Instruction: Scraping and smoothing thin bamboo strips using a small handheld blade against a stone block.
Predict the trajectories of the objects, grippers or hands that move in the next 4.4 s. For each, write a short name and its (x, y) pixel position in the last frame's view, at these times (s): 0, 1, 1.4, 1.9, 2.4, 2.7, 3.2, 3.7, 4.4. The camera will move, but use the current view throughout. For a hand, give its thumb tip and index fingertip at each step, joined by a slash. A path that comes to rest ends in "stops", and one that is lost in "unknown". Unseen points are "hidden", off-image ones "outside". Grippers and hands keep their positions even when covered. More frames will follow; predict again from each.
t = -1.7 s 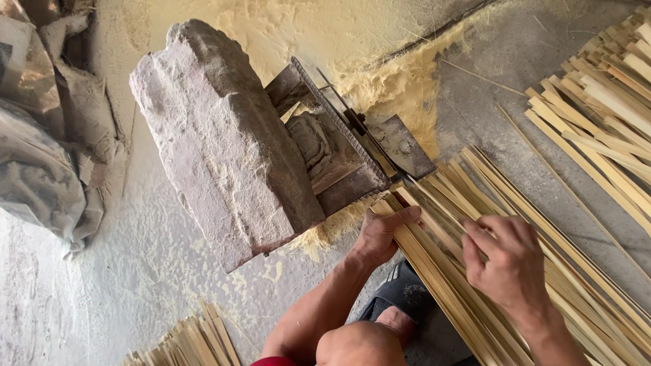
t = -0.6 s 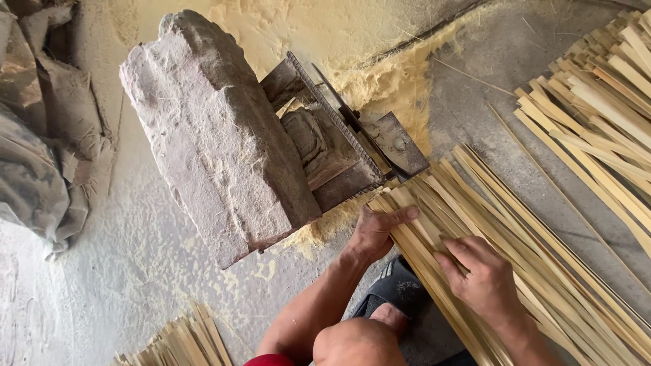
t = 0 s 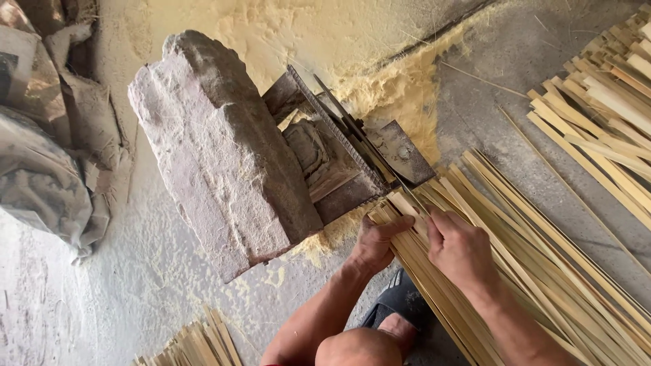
bundle of thin bamboo strips: (439, 285) (444, 283) (441, 284) (445, 284) (451, 292) (446, 292) (453, 297) (453, 294) (445, 290)
thin bamboo strip: hidden (479, 263) (453, 246) hidden hidden hidden hidden hidden hidden
thin bamboo strip: hidden hidden hidden (467, 255) (486, 279) hidden hidden hidden hidden
thin bamboo strip: hidden hidden hidden hidden hidden hidden hidden (483, 279) (453, 242)
right hand: (430, 222)/(429, 212) (449, 240)/(452, 224) (429, 223)/(429, 209) (446, 232)/(439, 220) (463, 255)/(469, 233) (445, 237)/(441, 222) (468, 257)/(475, 237) (454, 262)/(457, 255) (431, 226)/(426, 210)

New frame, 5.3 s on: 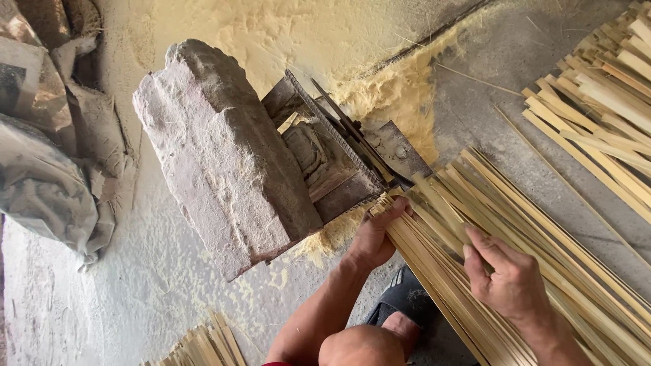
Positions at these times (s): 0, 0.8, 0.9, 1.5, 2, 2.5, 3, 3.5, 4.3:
thin bamboo strip: hidden hidden (474, 268) (466, 250) hidden hidden hidden hidden hidden
thin bamboo strip: hidden hidden hidden hidden (478, 274) (456, 239) hidden hidden hidden
thin bamboo strip: hidden hidden hidden hidden hidden hidden (478, 273) (454, 239) hidden
left hand: (401, 205)/(406, 202) (412, 212)/(412, 207) (414, 212)/(416, 207) (412, 212)/(412, 206) (413, 217)/(416, 204) (405, 212)/(406, 207) (412, 213)/(412, 209) (413, 215)/(412, 206) (407, 211)/(410, 206)
right hand: (465, 248)/(466, 227) (455, 236)/(454, 230) (453, 246)/(456, 229) (442, 226)/(441, 212) (457, 255)/(455, 244) (432, 216)/(428, 210) (455, 250)/(461, 228) (431, 220)/(424, 203) (434, 225)/(427, 209)

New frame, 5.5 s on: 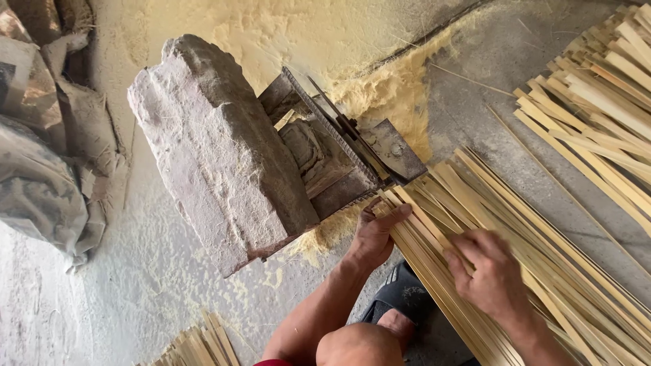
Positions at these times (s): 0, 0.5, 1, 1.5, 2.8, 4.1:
thin bamboo strip: (470, 268) (449, 241) hidden hidden hidden hidden
left hand: (407, 209)/(406, 201) (405, 210)/(404, 206) (407, 210)/(407, 196) (410, 209)/(406, 206) (406, 213)/(404, 203) (413, 223)/(418, 207)
right hand: (451, 249)/(453, 235) (425, 218)/(422, 208) (438, 228)/(433, 216) (451, 247)/(459, 227) (425, 214)/(422, 205) (444, 260)/(447, 251)

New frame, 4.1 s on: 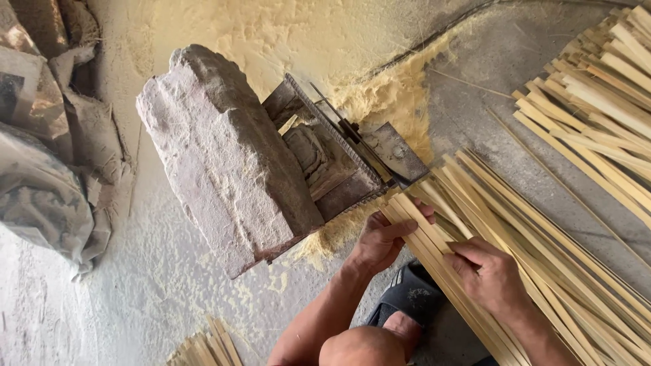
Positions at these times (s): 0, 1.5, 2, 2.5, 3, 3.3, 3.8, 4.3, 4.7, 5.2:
thin bamboo strip: hidden hidden (486, 262) (450, 235) hidden hidden hidden hidden hidden hidden
thin bamboo strip: hidden hidden hidden hidden (472, 250) (448, 238) hidden hidden hidden hidden
thin bamboo strip: hidden hidden hidden hidden hidden hidden hidden (476, 265) (454, 239) hidden
left hand: (413, 222)/(418, 206) (411, 216)/(412, 206) (411, 212)/(411, 204) (414, 215)/(413, 207) (408, 210)/(410, 201) (409, 213)/(410, 206) (412, 219)/(412, 201) (412, 213)/(407, 213) (411, 225)/(413, 204) (411, 215)/(413, 205)
right hand: (445, 259)/(447, 250) (426, 216)/(423, 204) (452, 245)/(452, 232) (427, 219)/(425, 203) (447, 231)/(442, 221) (424, 216)/(422, 204) (441, 228)/(438, 218) (458, 239)/(463, 226) (430, 219)/(427, 207) (451, 248)/(451, 239)

